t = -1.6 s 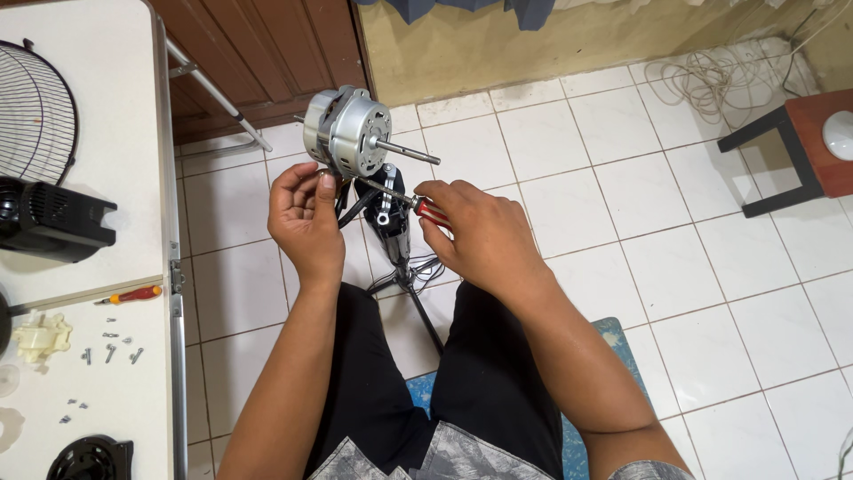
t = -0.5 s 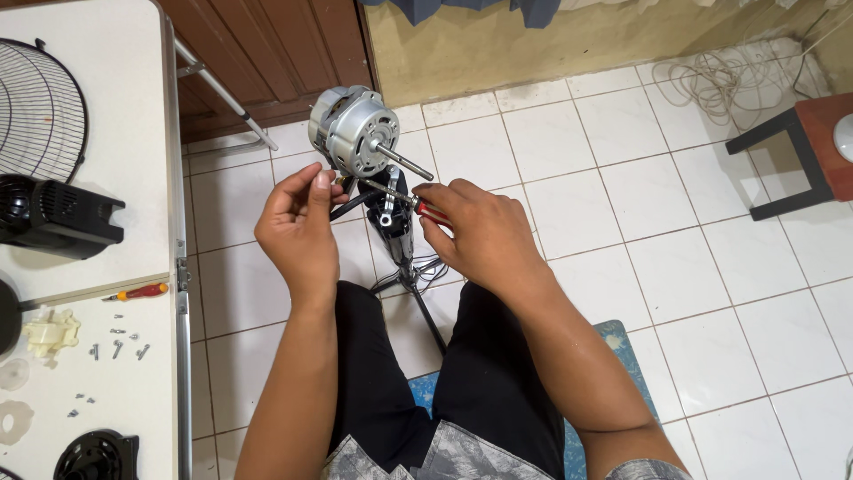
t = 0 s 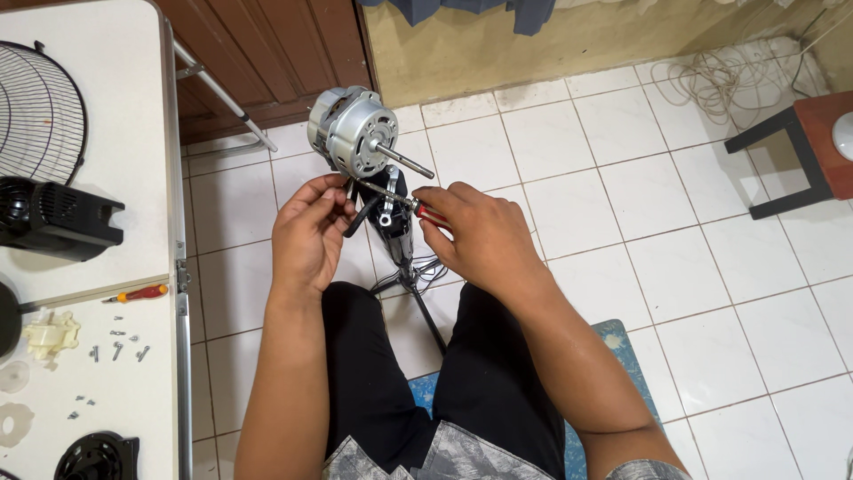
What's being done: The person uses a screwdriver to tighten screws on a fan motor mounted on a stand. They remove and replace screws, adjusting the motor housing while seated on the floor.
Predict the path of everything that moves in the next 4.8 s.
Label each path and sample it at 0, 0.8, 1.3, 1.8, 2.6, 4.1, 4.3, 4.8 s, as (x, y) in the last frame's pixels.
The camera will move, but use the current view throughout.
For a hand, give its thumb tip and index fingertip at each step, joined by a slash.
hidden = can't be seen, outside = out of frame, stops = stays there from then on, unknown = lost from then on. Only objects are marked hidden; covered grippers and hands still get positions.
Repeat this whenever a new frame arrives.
red-handled screwdriver: (416, 207) (421, 209) (448, 220) (381, 286) (165, 387) (131, 368) (131, 371) (139, 358)
small metal screw: hidden (355, 183) (353, 189) (267, 283) (172, 385) (125, 380) (129, 380) (133, 381)
left hand: (331, 192)/(343, 181) (351, 180)/(356, 187) (363, 195)/(359, 201) (263, 282)/(272, 287) (170, 386)/(178, 397) (127, 380)/(124, 372) (130, 388)/(127, 378) (115, 396)/(108, 381)
right hand: (425, 220)/(419, 197) (429, 227)/(424, 199) (448, 234)/(452, 209) (376, 303)/(379, 276) (159, 409)/(166, 389) (138, 379)/(142, 372) (139, 381)/(143, 374) (142, 377)/(145, 350)

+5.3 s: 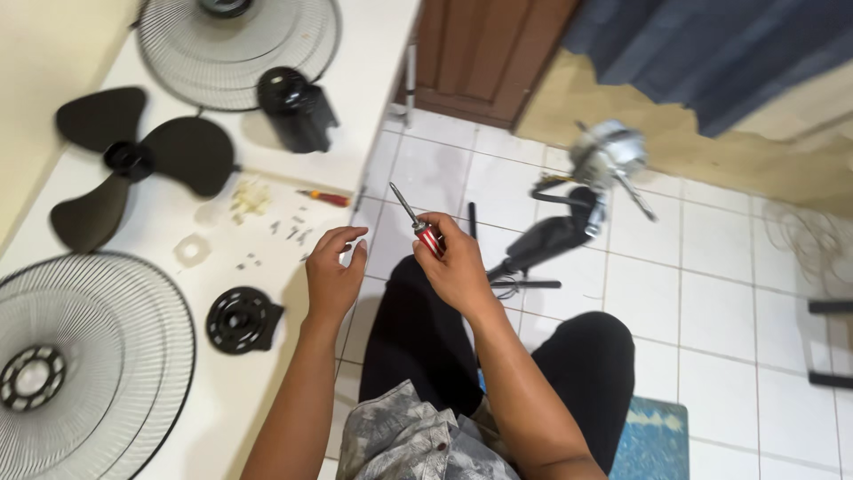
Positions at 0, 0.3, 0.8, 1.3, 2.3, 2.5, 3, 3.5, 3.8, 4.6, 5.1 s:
red-handled screwdriver: (420, 227) (509, 233) (518, 245) (410, 248) (322, 179) (320, 179) (321, 176) stops
left hand: (362, 243)/(365, 230) (455, 238)/(457, 226) (516, 266)/(525, 251) (420, 295)/(420, 261) (294, 247)/(286, 230) (295, 246)/(288, 228) (297, 241)/(291, 223) (311, 237)/(304, 218) (358, 217)/(353, 195) (609, 226)/(570, 139) (588, 227)/(560, 143)
right hand: (416, 242)/(420, 222) (517, 254)/(519, 227) (527, 263)/(540, 240) (413, 274)/(415, 247) (332, 187)/(326, 176) (326, 185)/(325, 175) (332, 185)/(338, 168) (343, 183)/(350, 166) (406, 201)/(412, 175) (645, 194)/(657, 172) (617, 158)/(613, 127)

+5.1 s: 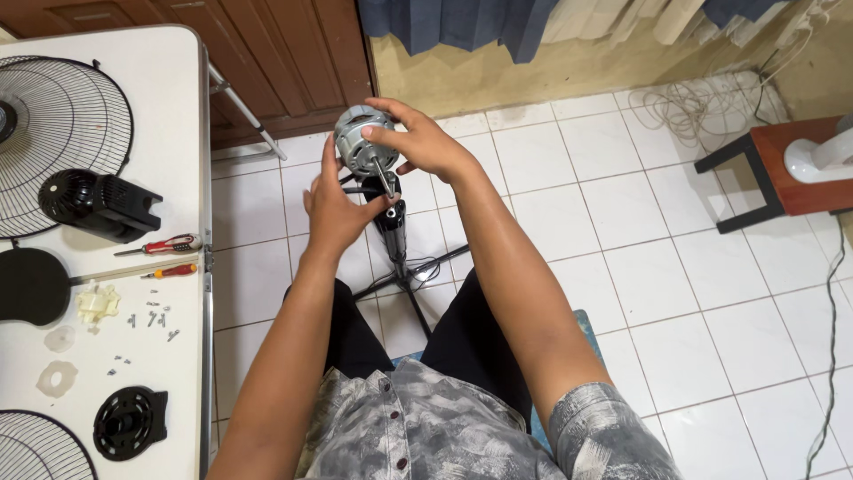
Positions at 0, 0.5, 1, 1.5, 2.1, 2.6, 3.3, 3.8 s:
silver fan motor: (365, 139) (362, 144) (363, 147) (364, 153) (363, 156) stops
left hand: (396, 202)/(328, 136) (377, 182)/(336, 111) (377, 177)/(345, 129) (381, 180)/(341, 134) (380, 181)/(336, 138) (388, 192)/(337, 157) (394, 198)/(344, 129) (381, 192)/(356, 127)
right hand: (366, 133)/(367, 101) (358, 141)/(362, 111) (383, 182)/(402, 157) (394, 186)/(392, 192) (401, 175)/(401, 188) (409, 169)/(402, 192) (410, 155)/(411, 182) (410, 166)/(415, 190)

